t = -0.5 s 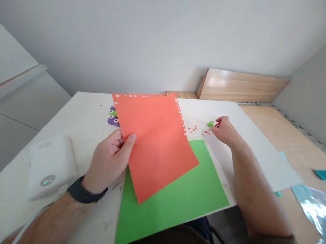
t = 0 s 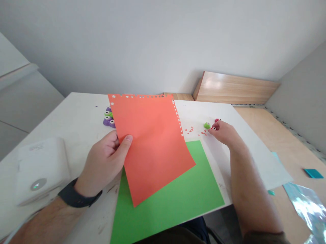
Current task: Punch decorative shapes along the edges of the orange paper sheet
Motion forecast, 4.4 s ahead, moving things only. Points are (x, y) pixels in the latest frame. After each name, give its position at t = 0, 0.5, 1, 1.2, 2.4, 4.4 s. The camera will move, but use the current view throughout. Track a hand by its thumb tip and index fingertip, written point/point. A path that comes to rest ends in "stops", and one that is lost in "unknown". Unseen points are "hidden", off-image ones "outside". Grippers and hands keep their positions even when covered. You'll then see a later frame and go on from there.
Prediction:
orange paper sheet: (150, 142) (151, 144) (157, 157) (158, 164) (158, 159) (154, 147)
purple craft punch: (113, 123) (113, 123) (113, 123) (113, 123) (181, 133) (187, 132)
left hand: (133, 139)/(132, 139) (133, 138)/(133, 140) (135, 143)/(132, 151) (135, 144)/(135, 150) (136, 143)/(133, 151) (136, 139)/(134, 142)
right hand: (210, 130)/(213, 128) (215, 121)/(216, 123) (181, 121)/(184, 115) (138, 124)/(137, 116) (183, 134)/(179, 130) (186, 136)/(185, 131)

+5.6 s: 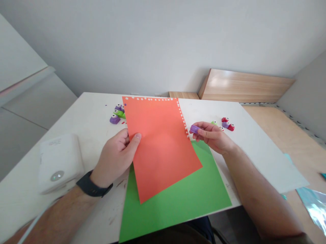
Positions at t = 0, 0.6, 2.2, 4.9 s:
orange paper sheet: (159, 144) (159, 144) hidden (158, 137)
purple craft punch: (194, 129) (195, 128) (194, 132) (191, 137)
right hand: (198, 130)/(193, 127) (198, 129)/(194, 125) (194, 134)/(192, 132) (190, 141)/(187, 137)

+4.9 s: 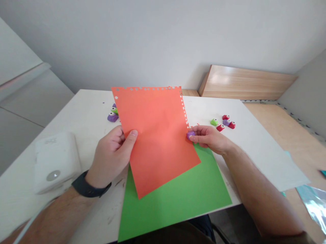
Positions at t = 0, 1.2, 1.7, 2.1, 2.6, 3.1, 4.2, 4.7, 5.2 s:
purple craft punch: (191, 136) (192, 135) (191, 135) (191, 136) (192, 135) (193, 133) (196, 129) (195, 129) (193, 132)
right hand: (190, 139)/(187, 135) (190, 140)/(188, 136) (190, 138)/(188, 136) (190, 140)/(188, 137) (189, 139)/(189, 136) (188, 138)/(189, 136) (194, 131)/(191, 130) (194, 131)/(191, 130) (192, 134)/(189, 132)

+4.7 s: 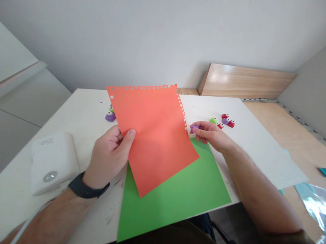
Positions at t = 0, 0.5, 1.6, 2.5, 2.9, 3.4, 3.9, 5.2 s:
purple craft punch: (194, 128) (192, 131) (192, 130) (190, 133) stops
right hand: (193, 130)/(190, 129) (190, 133)/(188, 131) (193, 130)/(189, 131) (190, 135)/(187, 135) stops

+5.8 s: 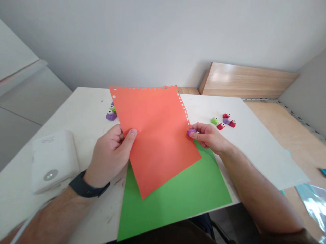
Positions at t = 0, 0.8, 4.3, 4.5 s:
purple craft punch: (192, 132) (191, 132) (200, 126) (200, 127)
right hand: (189, 134)/(188, 133) (189, 133)/(188, 134) (201, 122)/(199, 123) (203, 120)/(202, 119)

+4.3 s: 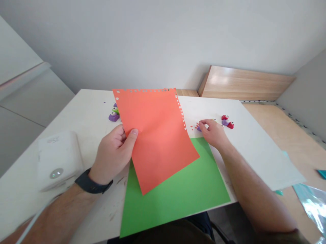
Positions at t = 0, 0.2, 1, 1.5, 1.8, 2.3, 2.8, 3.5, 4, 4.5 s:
orange paper sheet: hidden (157, 136) (164, 162) (161, 165) (161, 167) (161, 167) (161, 156) (156, 138) (152, 130) (152, 129)
green craft punch: hidden hidden (122, 114) (122, 114) (121, 116) (123, 116) (169, 97) (194, 123) (191, 127) (189, 130)
right hand: (200, 123)/(199, 124) (202, 121)/(202, 121) (136, 114)/(133, 108) (123, 119)/(120, 112) (124, 118)/(121, 113) (124, 118)/(122, 113) (164, 100)/(167, 92) (192, 126)/(191, 123) (190, 128)/(188, 127) (189, 130)/(186, 130)

